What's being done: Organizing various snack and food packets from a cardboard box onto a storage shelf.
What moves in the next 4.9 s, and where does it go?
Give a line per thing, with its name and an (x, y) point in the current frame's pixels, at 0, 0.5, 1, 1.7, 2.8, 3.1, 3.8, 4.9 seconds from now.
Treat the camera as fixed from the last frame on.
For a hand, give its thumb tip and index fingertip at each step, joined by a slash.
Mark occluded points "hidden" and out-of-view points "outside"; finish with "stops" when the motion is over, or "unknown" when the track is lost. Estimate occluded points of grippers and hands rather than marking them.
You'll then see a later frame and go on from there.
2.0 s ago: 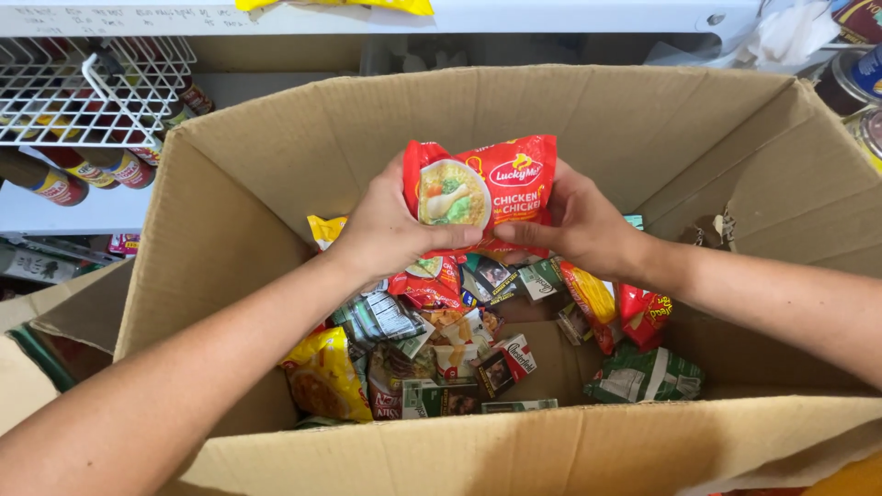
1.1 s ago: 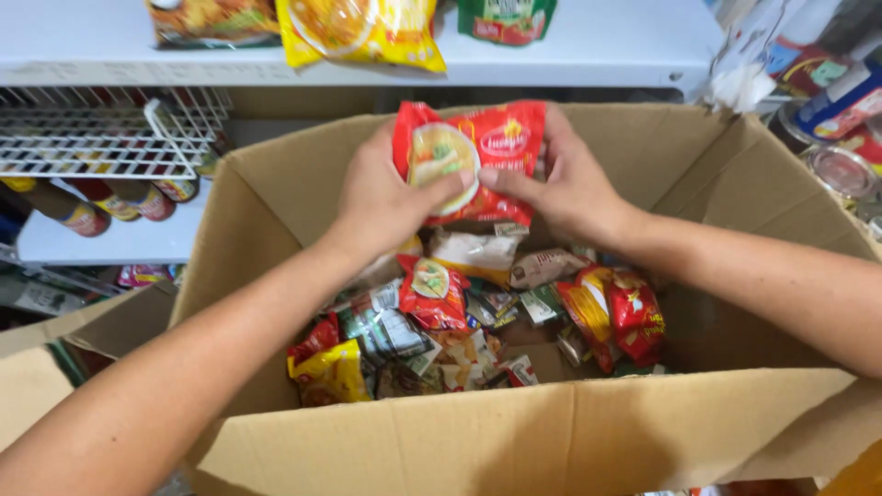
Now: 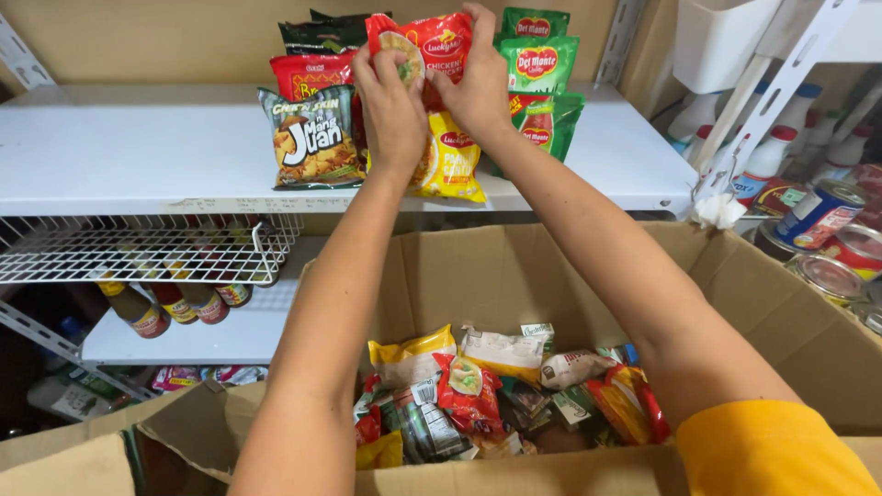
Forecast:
yellow Pancit Canton noodle packet: (444, 158) (444, 158) (429, 152) (432, 151) (428, 117) (420, 157) hidden hidden
orange noodle packet with white seam: (620, 404) (620, 404) (620, 404) (620, 404) (620, 404) (620, 404) (620, 404) (570, 410)
red Lucky Me chicken noodle packet: (469, 393) (469, 393) (469, 393) (469, 393) (469, 393) (469, 393) (469, 393) (499, 418)
left hand: (420, 80)/(399, 57) (422, 85)/(408, 50) (426, 83)/(415, 59) (411, 110)/(417, 65) (434, 190)/(418, 68) (463, 234)/(445, 179) (482, 397)/(489, 375) (470, 404)/(477, 390)
right hand: (433, 71)/(469, 4) (431, 87)/(427, 33) (446, 172)/(442, 130) (430, 195)/(442, 134) (437, 164)/(435, 82) (472, 187)/(462, 156) (577, 348)/(552, 320) (572, 375)/(546, 362)

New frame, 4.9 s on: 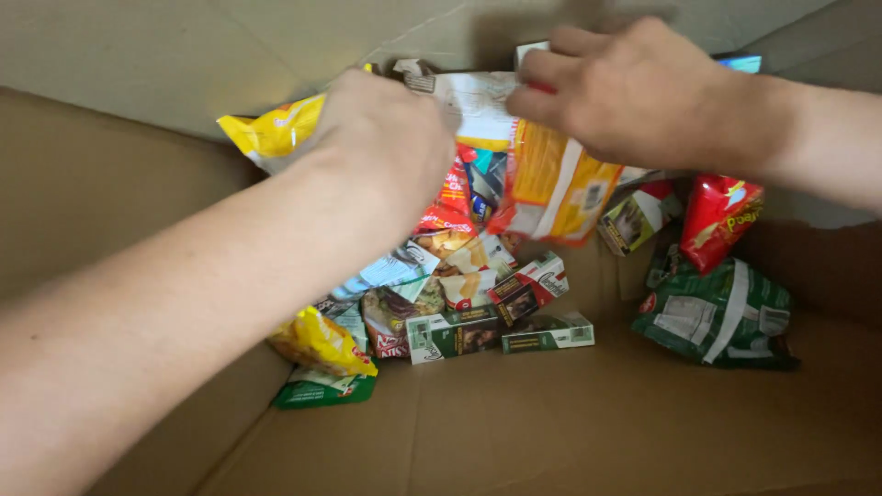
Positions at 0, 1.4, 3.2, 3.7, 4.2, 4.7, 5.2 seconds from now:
orange Golden Crunch breading mix packet: hidden hidden hidden (492, 57) outside outside outside
orange noodle packet with white seam: (555, 183) (619, 227) stops
red Lucky Me chicken noodle packet: (444, 200) (215, 44) stops
brown seasoning mix packet: hidden hidden (525, 103) (474, 197) (456, 211) stops
left hand: (392, 183)/(407, 160) (395, 239)/(403, 215) (413, 131)/(406, 121) (435, 178)/(413, 157) (452, 31)/outside (460, 10)/outside outside
right hand: (572, 121)/(528, 100) (491, 247)/(500, 232) (499, 133)/(462, 84) (526, 80)/(477, 28) (493, 28)/outside outside outside

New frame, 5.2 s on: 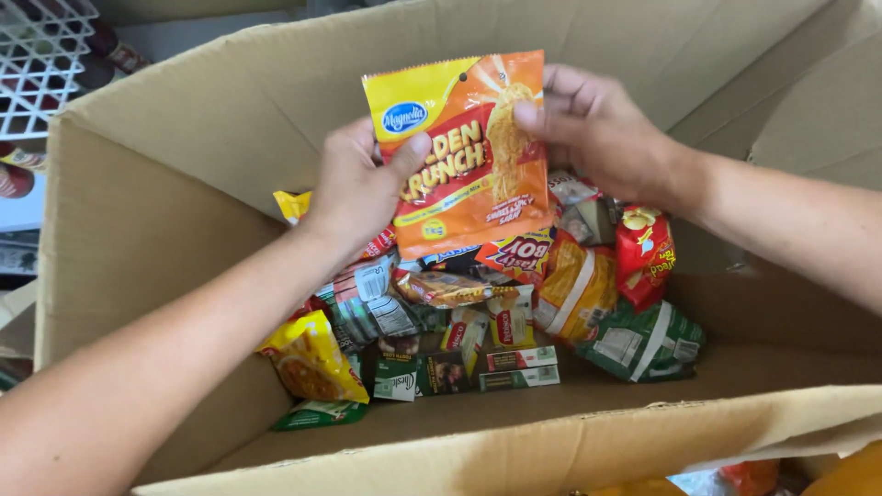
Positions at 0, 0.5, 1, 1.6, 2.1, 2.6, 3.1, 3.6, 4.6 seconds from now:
orange Golden Crunch breading mix packet: (462, 154) (469, 151) (482, 153) (475, 183) (478, 172) (478, 182) (469, 178) (473, 181) (456, 191)
left hand: (428, 143)/(433, 134) (455, 212)/(458, 176) (455, 210)/(459, 182) (458, 219)/(466, 188) (455, 200)/(463, 174) (458, 226)/(465, 186) (446, 173)/(455, 161) (404, 115)/(450, 149) (449, 158)/(454, 112)
right hand: (521, 120)/(502, 94) (505, 164)/(495, 144) (519, 131)/(495, 141) (536, 103)/(496, 144) (542, 111)/(497, 140) (503, 197)/(491, 153) (491, 181)/(477, 158) (540, 99)/(483, 131) (502, 241)/(487, 205)

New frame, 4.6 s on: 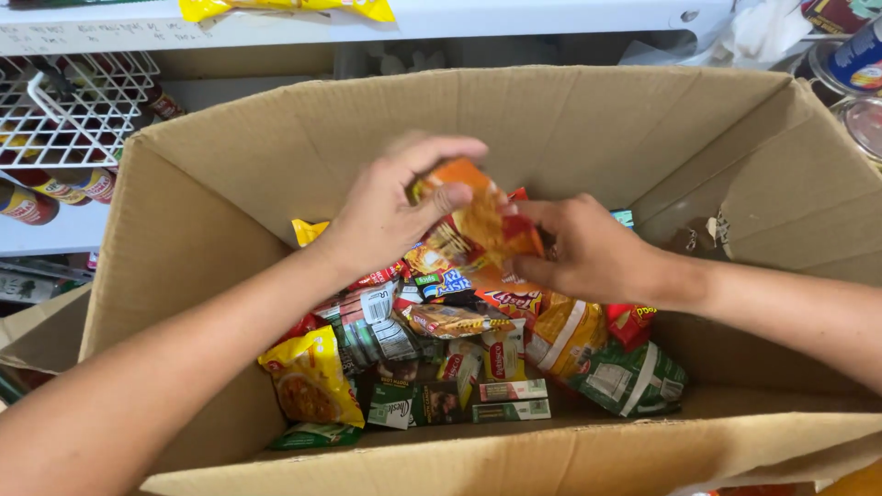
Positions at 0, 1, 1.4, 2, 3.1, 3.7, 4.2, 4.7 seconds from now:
orange Golden Crunch breading mix packet: (475, 220) (466, 235) (483, 166) (484, 233) (498, 138) (516, 113) (628, 30) outside
left hand: (473, 192)/(478, 151) (468, 165)/(447, 112) (454, 226)/(457, 188) (442, 238)/(470, 218) (472, 209)/(473, 161) (465, 161)/(432, 103) (566, 46)/(568, 9) (605, 87)/outside
right hand: (515, 268)/(502, 233) (496, 259)/(480, 253) (521, 190)/(499, 170) (515, 205)/(506, 197) (514, 224)/(498, 194) (564, 146)/(567, 105) (659, 35)/outside (642, 82)/(653, 3)

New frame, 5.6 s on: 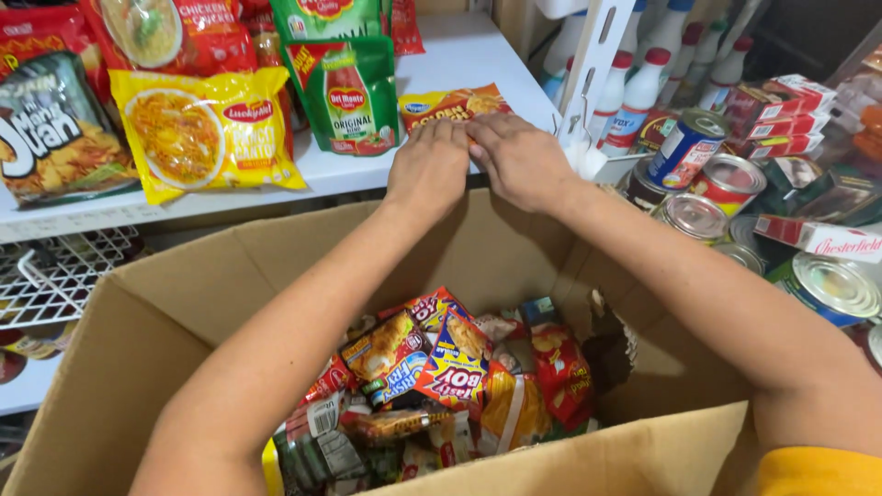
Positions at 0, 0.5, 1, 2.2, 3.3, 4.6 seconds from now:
orange Golden Crunch breading mix packet: (455, 113) (452, 105) (455, 101) (451, 135) hidden hidden
Tasty Boy breading mix packet: (427, 309) (427, 309) (427, 309) (427, 309) (412, 298) (390, 335)
left hand: (456, 151)/(454, 135) (454, 147)/(449, 123) (461, 164)/(449, 122) (365, 306)/(365, 298) (382, 318)/(379, 292) (378, 360)/(382, 336)
right hand: (475, 149)/(471, 124) (474, 156)/(473, 118) (473, 169)/(471, 119) (409, 267)/(416, 255) (436, 290)/(442, 290) (424, 335)/(415, 324)

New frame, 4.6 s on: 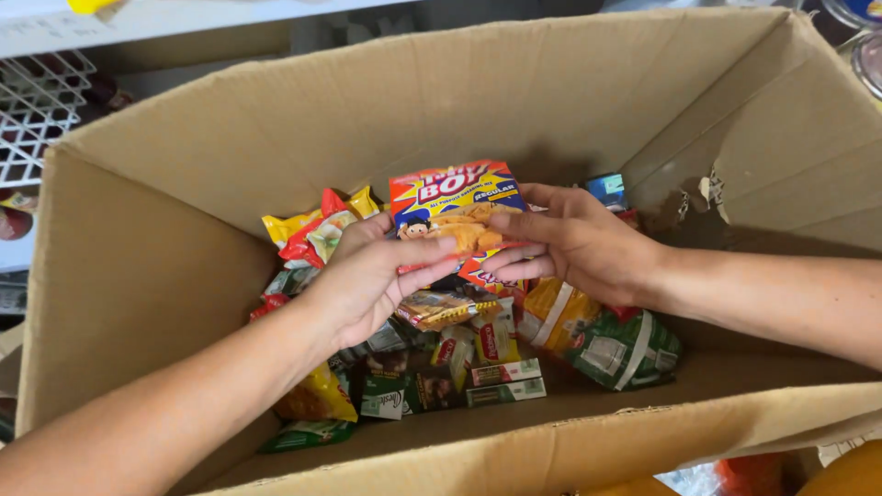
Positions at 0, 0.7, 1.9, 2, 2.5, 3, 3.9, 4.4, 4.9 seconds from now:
Tasty Boy breading mix packet: (458, 209) (474, 202) (456, 251) (446, 274) (443, 297) (465, 254) (482, 222) (482, 263) (462, 243)
left hand: (443, 241)/(444, 210) (464, 265)/(469, 227) (448, 247)/(451, 219) (442, 229)/(442, 224) (415, 326)/(443, 296) (464, 248)/(451, 239) (455, 213)/(462, 202) (434, 190)/(444, 199) (477, 254)/(463, 216)
right hand: (505, 214)/(484, 198) (492, 242)/(475, 223) (511, 252)/(492, 228) (504, 250)/(490, 235) (534, 338)/(495, 318) (502, 263)/(499, 217) (517, 206)/(489, 199) (536, 193)/(487, 213) (513, 235)/(490, 233)

